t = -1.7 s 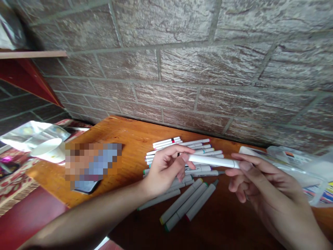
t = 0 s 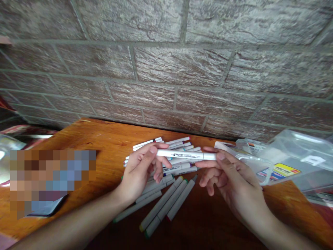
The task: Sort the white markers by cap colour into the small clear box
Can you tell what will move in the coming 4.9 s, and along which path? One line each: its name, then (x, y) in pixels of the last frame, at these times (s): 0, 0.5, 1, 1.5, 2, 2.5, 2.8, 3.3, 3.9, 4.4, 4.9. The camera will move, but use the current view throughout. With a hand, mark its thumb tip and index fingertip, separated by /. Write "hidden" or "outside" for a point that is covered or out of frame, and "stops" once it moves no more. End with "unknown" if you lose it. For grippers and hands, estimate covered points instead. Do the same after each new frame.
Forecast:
white marker with black cap ends: (188, 155) (189, 160) (189, 164) (189, 161) (189, 159) stops
left hand: (158, 147)/(169, 147) (172, 158)/(170, 156) (175, 162)/(169, 162) (170, 156)/(169, 157) (164, 151)/(171, 152) (162, 149)/(170, 149) stops
right hand: (215, 152)/(205, 149) (206, 160)/(205, 158) (203, 163)/(204, 163) (205, 161)/(206, 161) (209, 158)/(206, 160) (213, 155)/(205, 159) (216, 155)/(206, 156) (217, 154)/(206, 154) (216, 154)/(207, 157) (216, 153)/(206, 155) (216, 153)/(205, 155)

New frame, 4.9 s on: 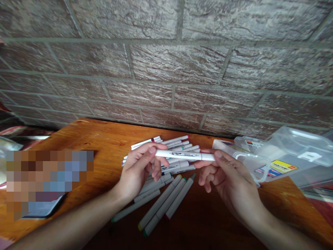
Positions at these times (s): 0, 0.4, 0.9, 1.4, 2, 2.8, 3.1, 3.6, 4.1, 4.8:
left hand: (158, 148)/(167, 148) (158, 148)/(167, 149) (159, 148)/(167, 149) (161, 150)/(167, 151) (166, 154)/(169, 152) (167, 155)/(169, 152) (162, 151)/(168, 148) (158, 149)/(167, 147) (157, 150)/(166, 147) (168, 157)/(170, 153)
right hand: (213, 151)/(203, 153) (213, 152)/(203, 154) (213, 151)/(202, 153) (213, 152)/(202, 152) (203, 158)/(200, 155) (204, 158)/(200, 158) (207, 156)/(200, 160) (212, 153)/(199, 157) (212, 155)/(201, 156) (207, 160)/(199, 159)

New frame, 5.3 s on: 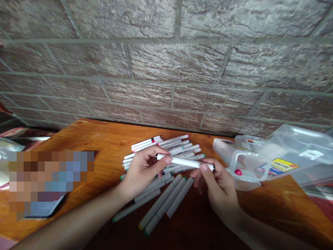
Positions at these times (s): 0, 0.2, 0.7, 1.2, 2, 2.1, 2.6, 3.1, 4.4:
left hand: (174, 159)/(170, 159) (171, 154)/(171, 156) (164, 146)/(167, 152) (166, 152)/(168, 152) (158, 150)/(166, 151) (158, 150)/(166, 151) (158, 153)/(166, 152) stops
right hand: (201, 162)/(197, 166) (206, 160)/(197, 171) (195, 168)/(195, 164) (202, 162)/(198, 183) (202, 162)/(199, 158) (203, 162)/(199, 157) (204, 162)/(199, 157) (205, 163)/(199, 158) (204, 164)/(198, 161)

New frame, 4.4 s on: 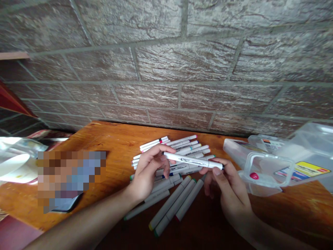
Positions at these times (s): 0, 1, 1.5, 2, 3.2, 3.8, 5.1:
white marker with black cap ends: (193, 160) (185, 158) (184, 158) (188, 167) (206, 195) (204, 190) (199, 188)
left hand: (165, 156)/(174, 152) (168, 153)/(171, 148) (175, 164)/(175, 157) (178, 178)/(185, 168) (197, 197)/(203, 180) (197, 193)/(198, 181) (193, 188)/(196, 180)
right hand: (214, 166)/(208, 163) (205, 168)/(199, 163) (203, 166)/(203, 152) (201, 172)/(203, 152) (194, 180)/(191, 174) stops

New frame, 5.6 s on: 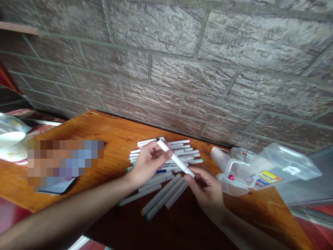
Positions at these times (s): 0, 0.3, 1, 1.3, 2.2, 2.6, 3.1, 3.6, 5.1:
white marker with black cap ends: (175, 158) (188, 160) (184, 172) (183, 180) (179, 183) (183, 184) (189, 174) (193, 167) (206, 172)
left hand: (175, 153)/(170, 153) (178, 160)/(175, 153) (181, 174)/(180, 171) (183, 177)/(176, 175) (179, 174)/(176, 173) (179, 174)/(176, 175) (179, 174)/(178, 171) (175, 165)/(177, 166) (179, 172)/(184, 167)
right hand: (186, 175)/(184, 171) (204, 163)/(201, 163) (192, 185)/(192, 168) (186, 189)/(185, 175) (187, 194)/(190, 182) (189, 197)/(190, 181) (200, 182)/(203, 176) (217, 157)/(216, 175) (231, 180)/(223, 174)

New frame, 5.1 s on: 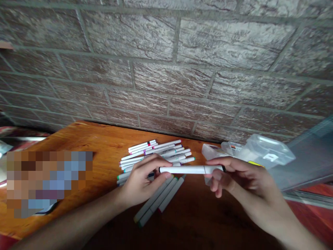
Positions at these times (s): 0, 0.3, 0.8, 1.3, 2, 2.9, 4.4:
white marker with black cap ends: (191, 169) (216, 206) hidden hidden (234, 174) (222, 170) (223, 167)
left hand: (168, 173)/(172, 167) (181, 187)/(186, 182) (204, 181)/(205, 173) (213, 181)/(209, 148) (218, 180)/(219, 154) (220, 179)/(217, 154) (213, 182)/(214, 147)
right hand: (212, 174)/(205, 169) (255, 237)/(244, 223) unknown

